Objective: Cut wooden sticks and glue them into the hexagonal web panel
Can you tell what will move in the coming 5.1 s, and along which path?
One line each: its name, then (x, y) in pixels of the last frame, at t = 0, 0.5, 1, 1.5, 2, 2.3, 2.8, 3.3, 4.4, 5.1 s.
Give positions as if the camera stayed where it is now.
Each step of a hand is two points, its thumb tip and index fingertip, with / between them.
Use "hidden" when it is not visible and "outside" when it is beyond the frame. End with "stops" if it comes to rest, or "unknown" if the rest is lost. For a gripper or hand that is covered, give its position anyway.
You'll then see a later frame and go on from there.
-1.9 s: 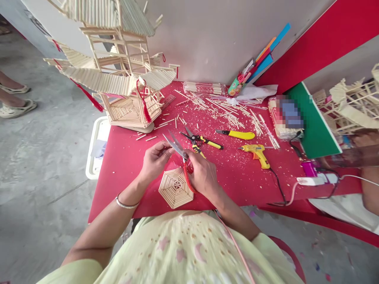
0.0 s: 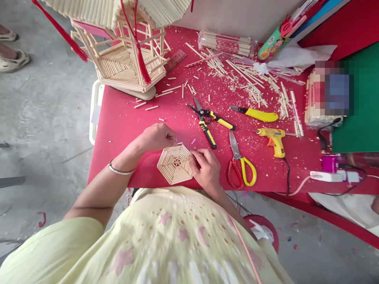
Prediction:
scissors with red and yellow handles: (238, 159) (238, 159) (236, 158) (246, 159) (190, 133) (191, 134) (190, 134) (190, 135) (205, 149) (242, 167)
short wooden stick piece: (178, 144) (178, 146) (180, 140) (183, 125) (177, 122) (178, 123) (182, 121) (181, 119) (183, 125) (178, 145)
left hand: (171, 144)/(171, 146) (172, 144)/(171, 147) (176, 141)/(173, 143) (183, 130)/(184, 125) (179, 126)/(182, 122) (181, 125)/(184, 125) (184, 127)/(187, 128) (182, 125)/(185, 122) (180, 129)/(182, 127) (170, 145)/(171, 148)
right hand: (192, 158)/(190, 152) (192, 158)/(189, 152) (229, 167)/(235, 154) (234, 168)/(250, 153) (191, 145)/(194, 125) (189, 144)/(192, 125) (189, 144)/(189, 128) (188, 142)/(187, 126) (206, 150)/(202, 140) (216, 160)/(216, 150)

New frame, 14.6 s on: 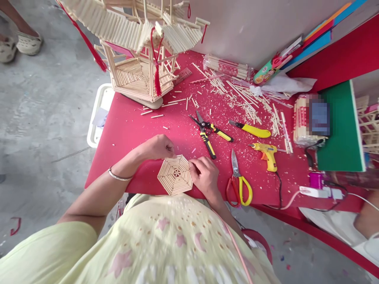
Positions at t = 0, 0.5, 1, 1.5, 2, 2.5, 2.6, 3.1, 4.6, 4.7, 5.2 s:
long wooden stick: hidden hidden hidden hidden hidden (215, 157) (194, 171) (181, 177) (193, 154) stops
right hand: (191, 164)/(188, 163) (191, 164)/(188, 163) (215, 148)/(211, 143) (252, 94)/(250, 98) (246, 88)/(252, 91) (220, 159)/(212, 145) (200, 173)/(192, 159) (184, 175)/(174, 172) (199, 152)/(201, 153) stops

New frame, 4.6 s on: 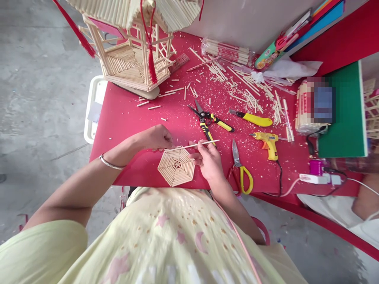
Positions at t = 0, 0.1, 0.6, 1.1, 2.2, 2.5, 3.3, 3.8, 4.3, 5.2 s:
long wooden stick: (194, 145) (193, 145) (193, 146) (192, 145) (196, 126) (195, 129) (172, 103) (171, 105) (162, 104) (177, 112)
left hand: (174, 148)/(169, 151) (174, 149)/(169, 150) (175, 149)/(169, 150) (175, 149)/(169, 151) (178, 139)/(176, 141) (176, 137)/(172, 138) (166, 126)/(165, 126) (167, 127)/(165, 127) (162, 125)/(161, 127) (169, 134)/(172, 131)
right hand: (199, 142)/(202, 144) (199, 142)/(202, 144) (197, 141)/(201, 142) (197, 141)/(200, 143) (220, 154)/(219, 147) (213, 159)/(208, 156) (177, 141)/(177, 144) (178, 137)/(176, 140) (174, 132)/(172, 133) (172, 134)/(170, 133)

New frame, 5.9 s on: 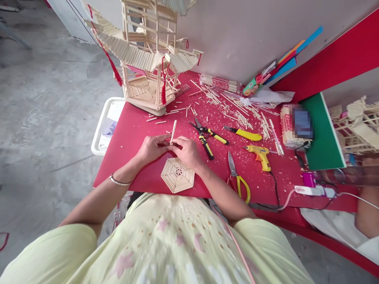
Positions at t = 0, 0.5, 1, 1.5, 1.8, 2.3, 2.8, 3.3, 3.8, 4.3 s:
scissors with red and yellow handles: (235, 177) (235, 177) (235, 177) (221, 174) (189, 154) (188, 152) (187, 154) (199, 152) (208, 150) (206, 156)
long wooden stick: (174, 133) (169, 137) (171, 131) (169, 128) (171, 129) (175, 132) (173, 137) (196, 128) (225, 125) (221, 133)
left hand: (171, 147)/(171, 136) (173, 149)/(173, 137) (175, 149)/(174, 146) (173, 147)/(173, 144) (172, 146)/(174, 144) (176, 147)/(177, 145) (173, 160)/(174, 157) (176, 155)/(177, 149) (198, 140)/(199, 138) (197, 143)/(195, 148)
right hand: (168, 146)/(167, 143) (167, 147)/(169, 143) (238, 193)/(243, 179) (215, 183)/(224, 168) (187, 161)/(190, 145) (186, 158)/(188, 143) (186, 163)/(186, 145) (195, 159)/(197, 143) (204, 157)/(208, 145) (202, 161)/(204, 149)

